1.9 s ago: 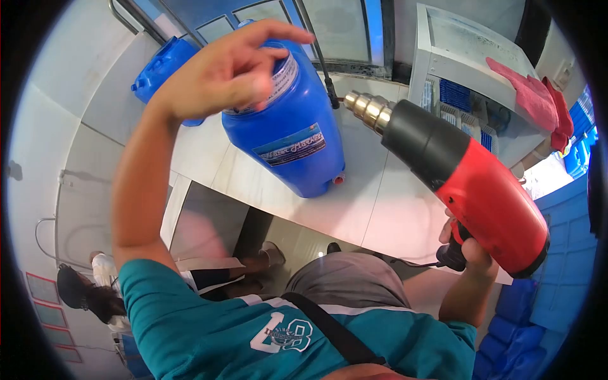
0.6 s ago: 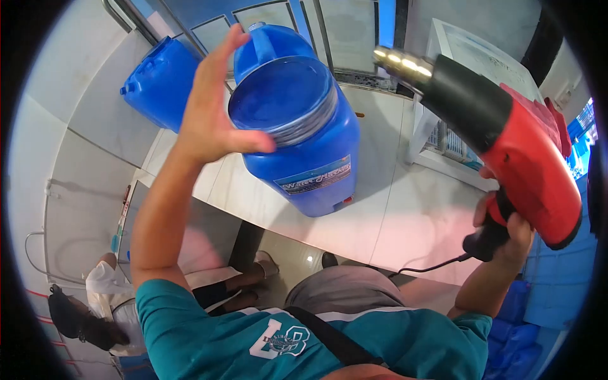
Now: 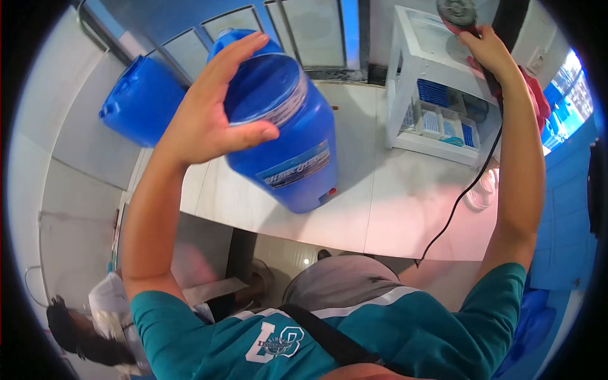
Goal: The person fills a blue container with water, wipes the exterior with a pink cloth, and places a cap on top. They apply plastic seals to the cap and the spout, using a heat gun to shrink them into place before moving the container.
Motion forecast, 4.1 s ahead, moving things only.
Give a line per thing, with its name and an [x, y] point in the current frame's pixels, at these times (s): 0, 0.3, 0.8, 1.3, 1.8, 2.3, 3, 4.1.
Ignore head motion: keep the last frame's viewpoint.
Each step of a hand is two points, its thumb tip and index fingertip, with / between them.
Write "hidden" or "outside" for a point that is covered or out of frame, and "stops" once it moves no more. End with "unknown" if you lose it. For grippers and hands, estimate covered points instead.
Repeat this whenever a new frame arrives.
red and black heat gun: [463, 21] [432, 25] [425, 28] stops
blue water container with label: [280, 133] [280, 132] [280, 132] [275, 128] [268, 131] stops
left hand: [272, 136]/[261, 42] [309, 91]/[268, 38] [248, 78]/[260, 40] [256, 54]/[254, 50] [262, 52]/[256, 48] [275, 50]/[266, 45] [279, 51]/[267, 43] [270, 50]/[263, 45]
right hand: [462, 33]/[472, 31] [434, 25]/[448, 15] [346, 165]/[359, 132] [335, 183]/[330, 175] [334, 184]/[334, 170] [339, 185]/[333, 172] [336, 185]/[332, 171] [330, 186]/[328, 171]

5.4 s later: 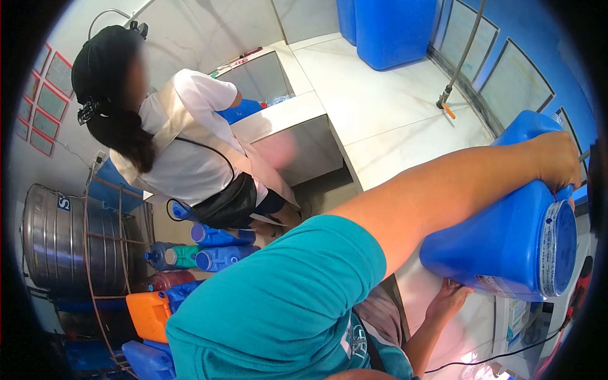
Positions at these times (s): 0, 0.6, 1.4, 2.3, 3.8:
blue water container with label: [501, 226] [503, 224] [501, 234] [500, 244] [502, 211]
left hand: [566, 201]/[566, 186] [566, 194]/[567, 187] [567, 190]/[573, 181] [570, 192]/[574, 183] [557, 182]/[570, 185]

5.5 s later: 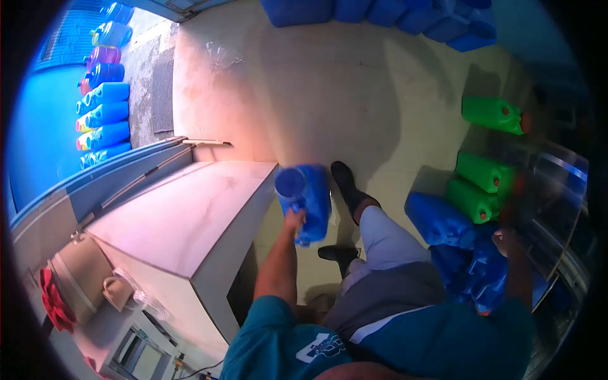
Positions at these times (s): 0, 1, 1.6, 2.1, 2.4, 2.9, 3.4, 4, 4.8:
blue water container with label: [304, 201] [248, 39] [248, 39] [248, 39] [248, 39] hidden hidden hidden hidden
plain blue water container: [437, 218] [437, 218] [437, 218] [437, 218] [437, 219] [435, 247] outside outside outside
left hand: [305, 213]/[302, 218] [292, 237]/[296, 228] [417, 174]/[416, 162] [490, 159]/[487, 146] [455, 101]/[444, 85] [496, 116]/[492, 108] [495, 242]/[494, 239] outside outside
right hand: [497, 239]/[500, 238] [416, 293]/[418, 289] [373, 295]/[367, 298] [467, 249]/[461, 248] [454, 237]/[450, 246] [450, 276]/[447, 279] outside outside outside

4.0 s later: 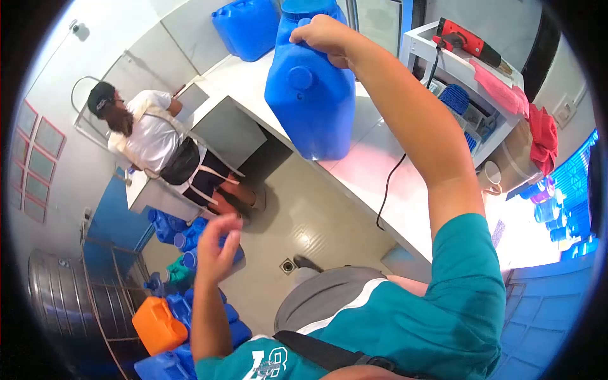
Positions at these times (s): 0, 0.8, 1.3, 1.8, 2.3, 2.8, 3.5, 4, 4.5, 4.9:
plain blue water container: [312, 90] [312, 62] [303, 47] stops
small blue screw cap: [300, 77] [281, 43] [273, 35] [267, 39] [267, 37] [268, 39] [279, 30] stops
small printed plastic seal sleeve: hidden hidden hidden hidden hidden hidden [419, 105] [340, 76] [333, 82] [338, 80]
left hand: [237, 235]/[234, 219] [288, 49]/[290, 29] [289, 39]/[282, 25] [274, 50]/[273, 33] [271, 46]/[271, 28] [268, 54]/[272, 31] [290, 49]/[281, 15] [331, 71]/[339, 66] [331, 81]/[333, 83] [332, 86]/[333, 72]
right hand: [287, 39]/[293, 43] [463, 83]/[462, 75] [453, 113]/[456, 115] [455, 132]/[458, 134] [461, 120]/[463, 128] [464, 114]/[466, 114] [422, 103]/[421, 101] [346, 72]/[350, 70] [340, 99]/[335, 87] [343, 82]/[342, 85]

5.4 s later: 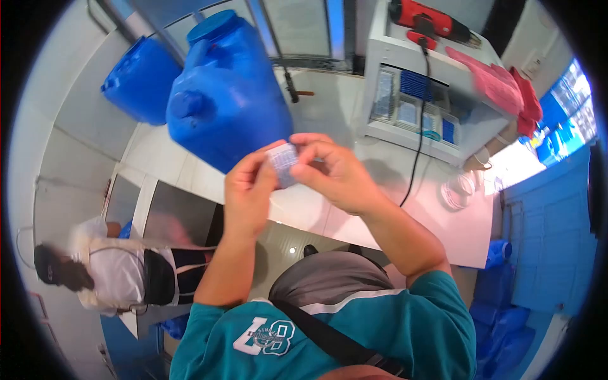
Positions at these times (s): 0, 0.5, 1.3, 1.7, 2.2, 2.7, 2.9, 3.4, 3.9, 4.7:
red and black heat gun: [429, 23] [422, 20] [478, 16] [480, 84] [470, 110] [461, 120] [470, 123] [421, 34] stops
plain blue water container: [228, 95] [228, 95] [228, 95] [228, 95] [228, 95] [228, 95] [228, 95] [228, 95] [228, 95] [237, 114]
small printed plastic seal sleeve: [282, 163] [157, 136] [167, 114] [165, 108] [177, 105] [180, 104] [194, 102] [190, 114] [196, 104] [203, 100]
left hand: [278, 164]/[275, 156] [149, 127]/[144, 122] [157, 112]/[153, 105] [153, 110]/[158, 103] [185, 118]/[178, 80] [186, 118]/[177, 91] [201, 115]/[196, 81] [195, 125]/[188, 84] [203, 112]/[177, 107] [203, 121]/[205, 79]
right hand: [296, 169]/[298, 164] [404, 4]/[424, 13] [478, 42]/[464, 28] [487, 156]/[465, 107] [475, 181]/[459, 128] [463, 185]/[451, 137] [470, 183]/[460, 140] [424, 47]/[435, 39] [260, 109]/[258, 40] [228, 131]/[237, 67]

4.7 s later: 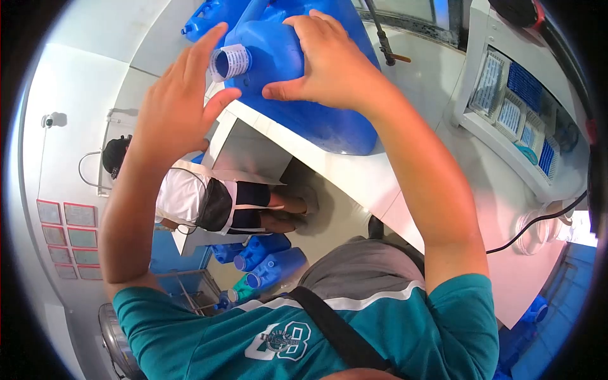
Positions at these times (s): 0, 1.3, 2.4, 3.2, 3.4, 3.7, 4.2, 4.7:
red and black heat gun: [537, 21] [537, 21] [537, 21] [537, 21] [537, 21] [537, 21] [537, 21] [517, 2]
plain blue water container: [299, 71] [302, 70] [312, 63] [303, 64] [307, 59] [312, 58] [308, 65] [308, 65]
left hand: [235, 84]/[230, 39] [243, 55]/[217, 62] [242, 78]/[234, 34] [242, 70]/[228, 51] [235, 83]/[233, 36] [256, 95]/[206, 34] [252, 98]/[183, 41] [249, 71]/[234, 23]

